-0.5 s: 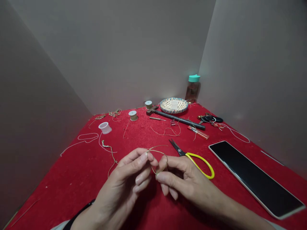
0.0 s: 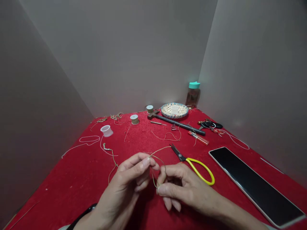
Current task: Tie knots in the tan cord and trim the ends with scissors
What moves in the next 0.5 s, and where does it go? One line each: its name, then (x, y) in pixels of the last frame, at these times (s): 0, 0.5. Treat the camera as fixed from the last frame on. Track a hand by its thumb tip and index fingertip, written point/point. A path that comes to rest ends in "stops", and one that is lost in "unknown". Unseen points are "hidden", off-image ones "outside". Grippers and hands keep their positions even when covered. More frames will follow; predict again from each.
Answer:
tan cord: (156, 158) (168, 201)
left hand: (152, 160)/(152, 167) (169, 182)/(170, 193)
right hand: (156, 191)/(163, 196) (154, 191)/(164, 204)

